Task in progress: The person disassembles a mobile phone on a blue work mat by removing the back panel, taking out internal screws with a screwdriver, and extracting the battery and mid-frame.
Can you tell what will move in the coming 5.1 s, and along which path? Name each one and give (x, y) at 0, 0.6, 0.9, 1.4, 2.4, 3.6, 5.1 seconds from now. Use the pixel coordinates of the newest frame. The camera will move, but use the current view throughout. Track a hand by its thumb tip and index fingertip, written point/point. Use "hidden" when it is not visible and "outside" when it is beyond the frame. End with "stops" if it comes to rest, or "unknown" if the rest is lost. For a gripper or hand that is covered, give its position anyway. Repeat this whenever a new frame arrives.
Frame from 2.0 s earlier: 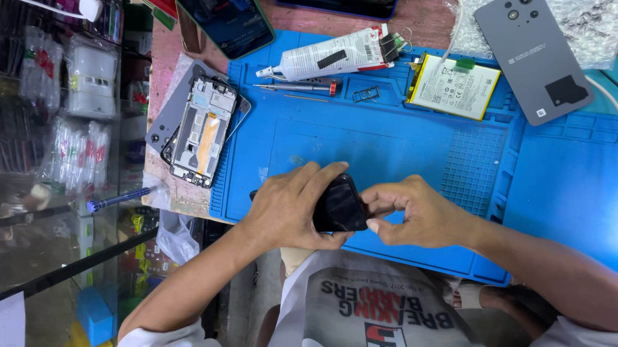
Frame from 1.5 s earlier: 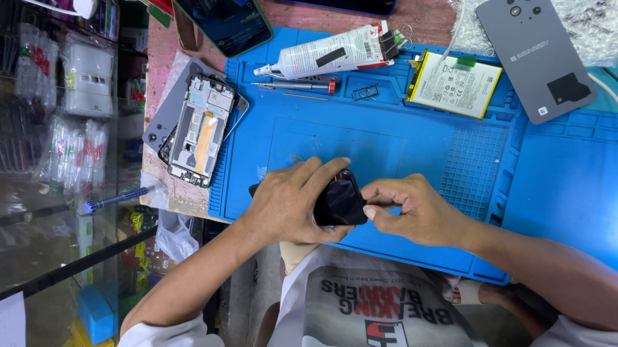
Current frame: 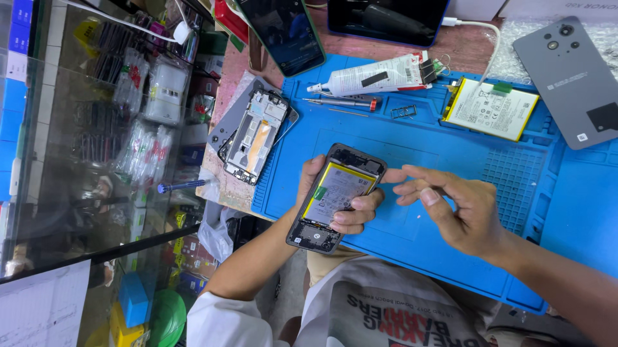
black smartphone with exposed internals: (337, 198) (392, 186) (392, 182) (380, 190) (377, 201) (375, 193) (368, 202)
left hand: (317, 154)/(394, 177) (413, 206)/(365, 133) (414, 204)/(368, 133) (393, 216)/(375, 142) (388, 229)/(385, 159) (386, 222)/(379, 166) (365, 233)/(392, 201)
right hand: (425, 189)/(409, 166) (422, 188)/(416, 145) (433, 177)/(419, 160) (423, 198)/(410, 188) (407, 220)/(400, 189) (405, 217)/(397, 160) (407, 216)/(387, 199)

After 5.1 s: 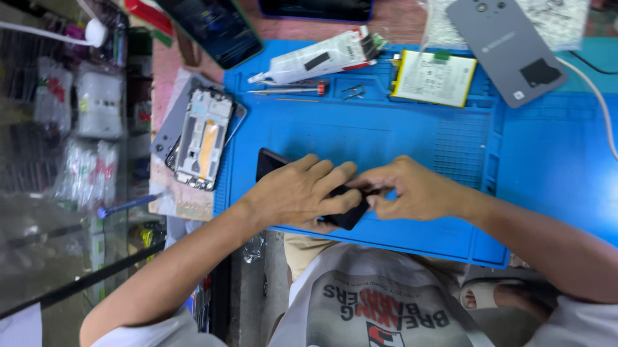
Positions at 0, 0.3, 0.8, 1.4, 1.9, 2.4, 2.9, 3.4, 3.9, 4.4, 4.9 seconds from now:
black smartphone with exposed internals: (333, 197) (329, 171) (318, 134) (350, 142) (357, 146) (363, 152) (365, 153) (366, 153) (364, 169) (370, 177) (366, 137)
left hand: (336, 229)/(355, 193) (328, 214)/(283, 147) (366, 173)/(301, 125) (365, 196)/(314, 129) (372, 198)/(320, 129) (366, 208)/(318, 135) (366, 211)/(321, 136) (360, 213)/(334, 133) (329, 219)/(334, 132) (330, 222)/(343, 139) (361, 190)/(345, 122)
right hand: (374, 203)/(351, 190) (386, 189)/(361, 172) (370, 189)/(369, 163) (378, 192)/(381, 112) (379, 173)/(387, 118) (394, 160)/(396, 100) (397, 148)/(399, 105) (406, 140)/(396, 106) (417, 169)/(383, 116) (410, 135)/(402, 130) (396, 146)/(379, 122)

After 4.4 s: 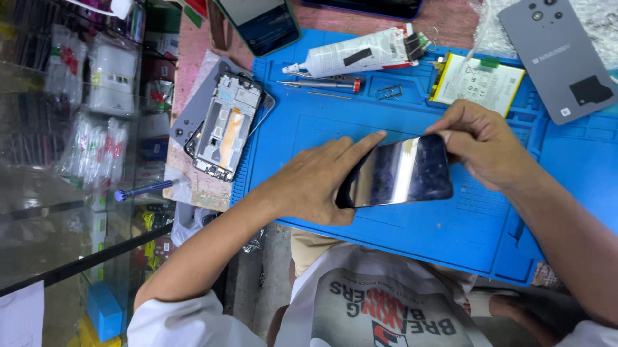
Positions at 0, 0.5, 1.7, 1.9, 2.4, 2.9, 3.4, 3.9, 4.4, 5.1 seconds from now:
black smartphone with exposed internals: (398, 173) (400, 132) (394, 146) (401, 147) (394, 143) (394, 152) (395, 156) (392, 156) (385, 163) (357, 165)
black plastic phone mid-frame: hidden (427, 140) (393, 143) (404, 136) (393, 136) (403, 147) (406, 151) (399, 147) (441, 147) (577, 37)
silver phone battery with yellow edges: hidden hidden (395, 162) (393, 164) (387, 163) (393, 164) (396, 170) (392, 169) (382, 178) (352, 179)
left hand: (354, 214)/(378, 131) (391, 185)/(378, 114) (371, 156)/(414, 143) (365, 149)/(413, 147) (363, 158)/(406, 148) (377, 179)/(412, 161) (378, 185)/(417, 171) (380, 190)/(404, 157) (367, 187)/(402, 157) (344, 186)/(353, 160)
right hand: (442, 135)/(434, 128) (430, 144)/(412, 118) (428, 128)/(451, 81) (433, 115)/(468, 75) (491, 156)/(489, 183) (497, 176)/(478, 194) (504, 164)/(478, 184) (473, 129)/(486, 91) (465, 125)/(454, 79) (549, 61)/(595, 21)

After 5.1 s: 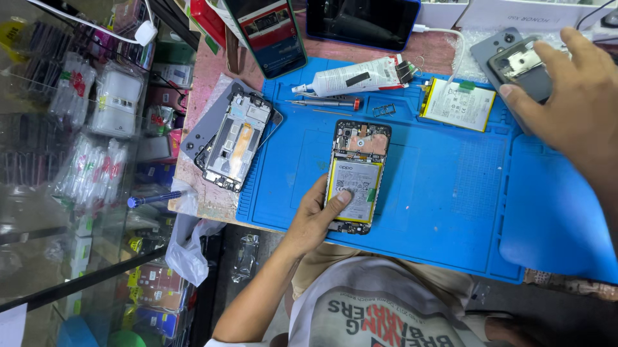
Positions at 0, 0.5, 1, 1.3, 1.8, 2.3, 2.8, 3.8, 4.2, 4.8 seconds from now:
black smartphone with exposed internals: (356, 177) (362, 172) (367, 171) (363, 168) (367, 170) (365, 166) (364, 178) (351, 195) (354, 190) (353, 189)
black plastic phone mid-frame: (529, 75) (544, 92) stops
silver phone battery with yellow edges: (352, 190) (359, 187) (362, 187) (359, 184) (362, 185) (362, 184) (362, 189) (474, 240) (560, 189) (550, 175)
left hand: (346, 196)/(352, 174) (353, 190)/(357, 175) (358, 189)/(361, 176) (352, 185)/(354, 170) (355, 189)/(358, 167) (356, 191)/(356, 162) (353, 197)/(352, 166) (316, 201)/(365, 188) (316, 195)/(361, 181) (319, 188)/(363, 174)
right hand: (510, 90)/(541, 59) (382, 164)/(389, 158) (389, 163)/(396, 155) (395, 171)/(402, 164) (417, 206)/(434, 213) (389, 211)/(407, 213) (394, 165)/(400, 165) (493, 241)/(474, 211) (552, 179)/(558, 163) (485, 220)/(492, 212)

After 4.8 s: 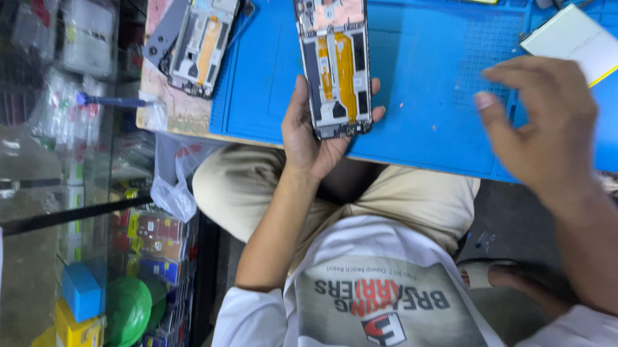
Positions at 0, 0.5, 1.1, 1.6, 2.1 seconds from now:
black smartphone with exposed internals: (334, 66) (332, 53) (345, 82) (412, 93) (414, 83)
left hand: (294, 72)/(346, 53) (292, 65)/(341, 45) (329, 97)/(325, 83) (387, 151)/(390, 141) (376, 90)/(360, 51)
right hand: (495, 96)/(504, 81) (446, 113)/(454, 92) (443, 110)/(455, 87) (456, 122)/(471, 85) (458, 115)/(469, 112)

